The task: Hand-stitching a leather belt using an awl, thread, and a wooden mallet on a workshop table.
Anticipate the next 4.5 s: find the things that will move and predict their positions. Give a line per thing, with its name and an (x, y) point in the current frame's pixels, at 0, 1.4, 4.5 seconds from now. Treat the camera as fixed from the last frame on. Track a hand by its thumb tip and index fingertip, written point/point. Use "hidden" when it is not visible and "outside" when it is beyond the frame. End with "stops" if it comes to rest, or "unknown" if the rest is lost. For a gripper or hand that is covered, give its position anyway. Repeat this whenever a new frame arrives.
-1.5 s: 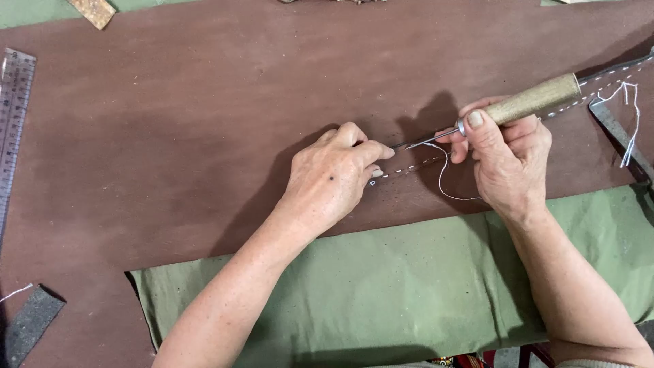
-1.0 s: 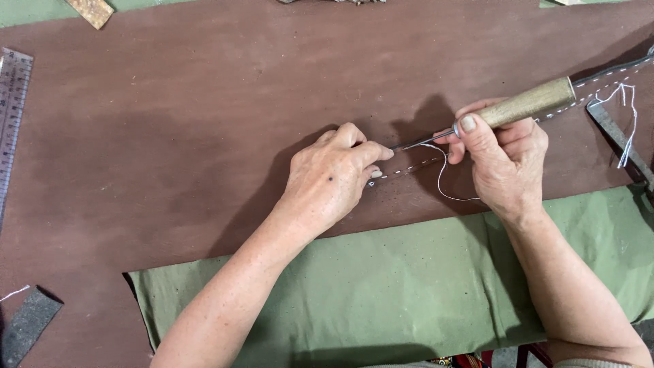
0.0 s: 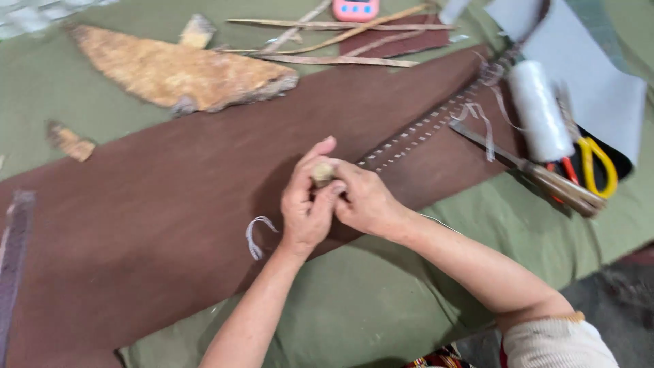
wooden mallet with metal shank: (542, 178) (611, 255) (365, 173)
left hand: (340, 180)/(334, 159) (346, 185)/(344, 172) (350, 187)/(343, 169)
right hand: (327, 188)/(321, 172) (599, 269)/(586, 235) (405, 192)/(391, 146)

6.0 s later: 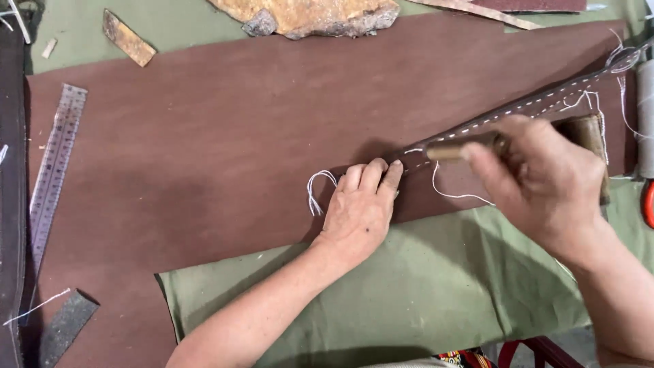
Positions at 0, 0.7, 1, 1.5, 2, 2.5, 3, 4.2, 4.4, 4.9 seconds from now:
wooden-handled awl: (455, 150) (441, 120) (427, 138) (427, 149) (429, 155) (462, 127) (465, 146) (469, 205) (482, 154) (493, 123)
brown leather belt with white stitching: (526, 106) (557, 77) (530, 97) (530, 103) (509, 113) (553, 92) (516, 104) (505, 109) (509, 109) (528, 93)
right hand: (473, 148)/(495, 129) (418, 153)/(491, 139) (464, 167)/(430, 151) (467, 167)/(431, 165) (452, 177)/(445, 162) (452, 141)/(471, 123) (422, 157)/(422, 146) (444, 200)/(426, 190) (450, 167)/(457, 156) (460, 138)/(459, 124)

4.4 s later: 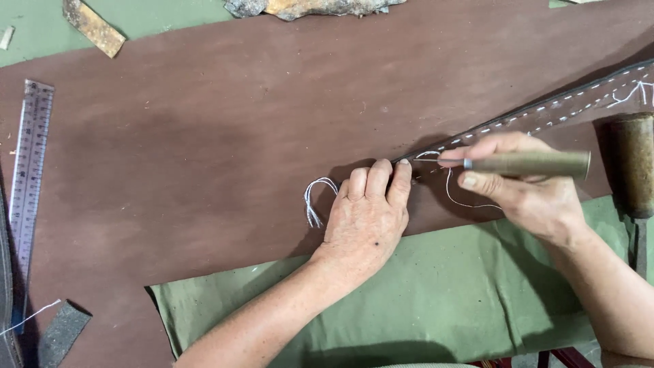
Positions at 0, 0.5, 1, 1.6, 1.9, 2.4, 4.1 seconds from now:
wooden-handled awl: (506, 164) (523, 129) (505, 128) (499, 128) (499, 128) (492, 140) (428, 157)
wooden mallet with metal shank: (632, 186) (632, 186) (632, 186) (632, 186) (632, 186) (632, 186) outside
brown leather belt with white stitching: (547, 114) (573, 96) (604, 88) (596, 91) (597, 90) (564, 101) (648, 130)
left hand: (395, 200)/(402, 161) (394, 200)/(402, 168) (388, 200)/(400, 170) (385, 197)/(400, 170) (387, 197)/(400, 169) (388, 197)/(400, 167) (437, 180)/(437, 157)
right hand: (466, 176)/(475, 164) (481, 145)/(480, 128) (461, 146)/(464, 128) (455, 143)/(458, 130) (454, 144)/(458, 130) (436, 157)/(449, 138) outside

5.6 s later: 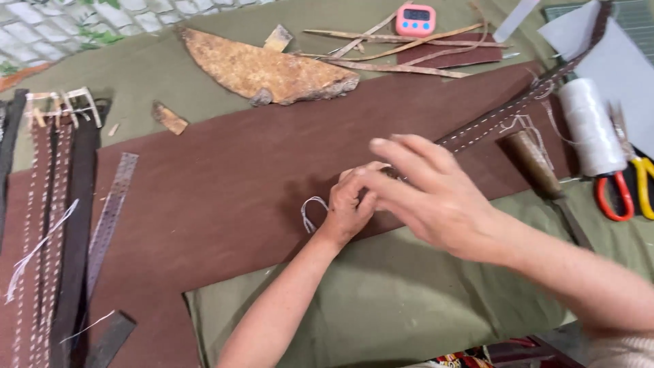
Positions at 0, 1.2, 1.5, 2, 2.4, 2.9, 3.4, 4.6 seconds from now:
wooden-handled awl: hidden (408, 200) (456, 189) (418, 209) (412, 203) (411, 203) (412, 200) (374, 159)
brown leather belt with white stitching: (490, 121) (464, 130) (465, 128) (453, 130) (449, 130) (444, 133) (442, 133) (469, 116)
left hand: (385, 188)/(381, 174) (364, 190)/(360, 184) (365, 185)/(360, 186) (350, 187)/(353, 187) (351, 187)/(353, 190) (352, 187)/(353, 189) (353, 187)/(354, 191) (375, 177)/(376, 161)
right hand: (389, 197)/(371, 174) (419, 216)/(413, 198) (459, 202)/(451, 200) (422, 217)/(418, 207) (415, 210)/(411, 199) (415, 210)/(411, 198) (417, 203)/(412, 200) (407, 176)/(403, 131)

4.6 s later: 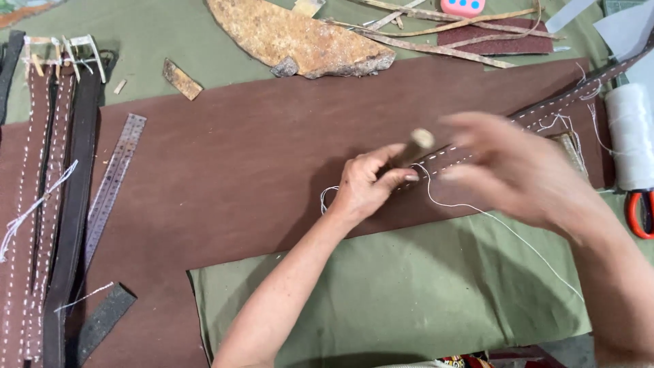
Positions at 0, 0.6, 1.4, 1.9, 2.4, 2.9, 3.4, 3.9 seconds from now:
wooden-handled awl: (410, 151) (398, 152) (395, 154) (412, 160) (404, 157) (427, 181) (438, 206) (439, 208)
wooden mallet with metal shank: (568, 155) (543, 161) (432, 137) (477, 143) (561, 176) (570, 185) stops
brown leather belt with white stitching: (536, 116) (536, 116) (536, 116) (536, 116) (536, 116) (499, 135) (492, 136) (488, 137)
left hand: (409, 172)/(411, 154) (405, 172)/(400, 160) (408, 173)/(399, 165) (405, 177)/(403, 167) (407, 176)/(402, 165) (379, 175)/(380, 168) (381, 190)/(373, 183) (383, 186)/(378, 183)
right hand: (451, 176)/(451, 124) (540, 183)/(549, 143) (517, 165)/(513, 105) (487, 185)/(489, 127) (542, 185)/(558, 156) (443, 194)/(435, 175) (442, 212)/(435, 212) (442, 219)/(443, 203)

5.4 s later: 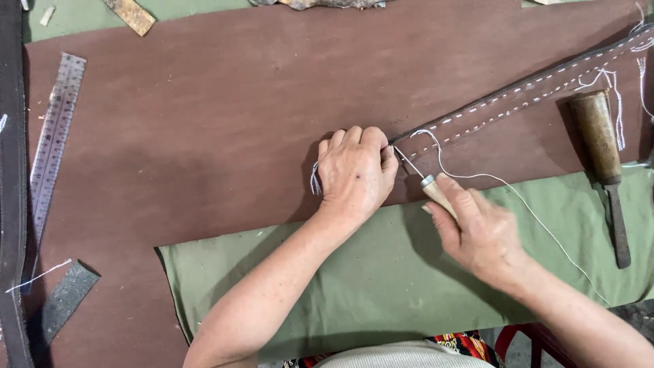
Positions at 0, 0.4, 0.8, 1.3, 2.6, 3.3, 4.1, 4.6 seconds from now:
wooden-handled awl: (435, 192) (474, 211) (451, 188) (444, 184) (359, 143) (397, 128) (407, 132) (404, 141)
wooden mallet with metal shank: (602, 158) (602, 158) (602, 158) (602, 158) hidden (597, 147) (564, 75) (449, 128)
brown leather belt with white stitching: (521, 95) (529, 99) (516, 97) (510, 96) (549, 88) stops
left hand: (380, 150)/(376, 154) (379, 150)/(377, 152) (376, 153)/(374, 152) (377, 152)/(375, 150) (390, 154)/(367, 143) (406, 153)/(401, 134) (412, 155)/(415, 135) (415, 158)/(392, 154)
right hand: (432, 207)/(443, 178) (473, 228)/(483, 199) (450, 203)/(454, 176) (445, 197)/(451, 172) (364, 132)/(399, 128) (580, 155)/(613, 141) (544, 156)/(607, 6) (468, 179)/(468, 102)

